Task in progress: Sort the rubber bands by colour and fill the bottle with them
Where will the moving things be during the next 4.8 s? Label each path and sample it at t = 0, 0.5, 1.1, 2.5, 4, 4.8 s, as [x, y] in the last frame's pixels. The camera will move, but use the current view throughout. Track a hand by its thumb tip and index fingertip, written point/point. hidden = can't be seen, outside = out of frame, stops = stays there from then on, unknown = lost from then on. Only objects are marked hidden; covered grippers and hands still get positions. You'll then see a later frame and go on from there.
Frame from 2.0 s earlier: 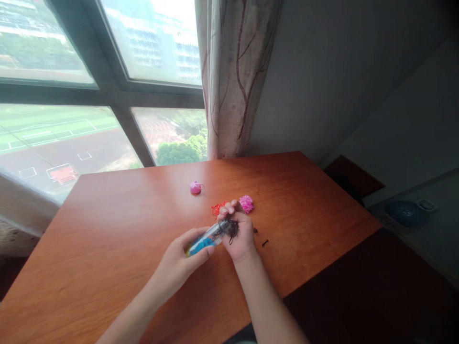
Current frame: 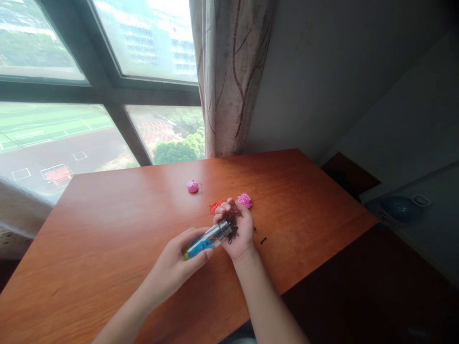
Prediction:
bunch of black rubber bands: [232, 226] [233, 224] [231, 224] [228, 229] [233, 225] [219, 229]
right hand: [234, 202]/[232, 203] [242, 195]/[236, 201] [237, 201]/[232, 198] [228, 217]/[234, 196] [246, 197]/[237, 197] [226, 210]/[203, 201]

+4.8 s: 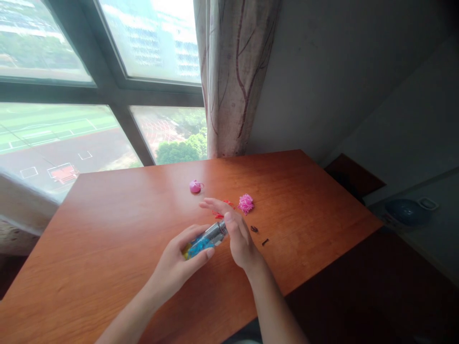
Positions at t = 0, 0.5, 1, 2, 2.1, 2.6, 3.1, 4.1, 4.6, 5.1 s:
clear plastic bottle with blue and yellow label: [205, 241] [209, 241] [208, 240] [177, 221] [181, 221] [199, 233] [200, 234] [202, 236] [202, 238] [202, 240]
bunch of black rubber bands: [221, 229] [222, 229] [220, 229] [179, 206] [183, 209] [208, 222] [211, 224] [213, 225] [215, 228] [213, 234]
black rubber band: [265, 242] [265, 242] [265, 242] [265, 242] [265, 242] [265, 242] [264, 242] [262, 242] [249, 240] [216, 229]
left hand: [214, 248]/[216, 231] [217, 251]/[219, 229] [215, 250]/[217, 228] [188, 229]/[183, 212] [190, 231]/[186, 213] [204, 243]/[205, 223] [205, 245]/[206, 224] [206, 246]/[209, 225] [208, 247]/[212, 227] [206, 247]/[214, 230]
right hand: [228, 211]/[205, 202] [231, 213]/[214, 200] [226, 211]/[213, 185] [201, 237]/[207, 234] [204, 234]/[204, 234] [259, 224]/[257, 228] [257, 230]/[252, 232] [270, 241]/[264, 246] [256, 241]/[251, 243] [225, 231]/[220, 232]

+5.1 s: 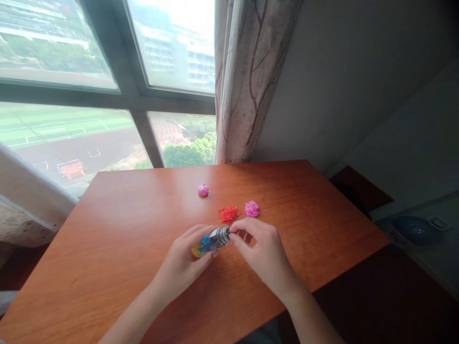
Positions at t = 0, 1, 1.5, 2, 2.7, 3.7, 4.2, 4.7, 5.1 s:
clear plastic bottle with blue and yellow label: [211, 243] [211, 243] [214, 246] [198, 229] [196, 228] [202, 232] [208, 236] [208, 236] [212, 238]
bunch of black rubber bands: [221, 237] [212, 243] [209, 247] [197, 230] [197, 229] [202, 232] [207, 237] stops
bunch of red rubber bands: [229, 214] [229, 214] [229, 214] [229, 214] [221, 213] [248, 206] [242, 211] stops
left hand: [214, 250]/[223, 233] [207, 250]/[219, 232] [207, 252]/[221, 236] [201, 236]/[203, 221] [202, 236]/[202, 219] [204, 239]/[208, 223] [207, 243]/[216, 228] stops
right hand: [234, 235]/[229, 236] [241, 265]/[221, 248] [239, 271]/[226, 263] [227, 217]/[232, 215] [217, 210]/[223, 208] [248, 189]/[247, 202] [240, 194]/[239, 203] [241, 196]/[239, 205] [242, 197]/[241, 204]

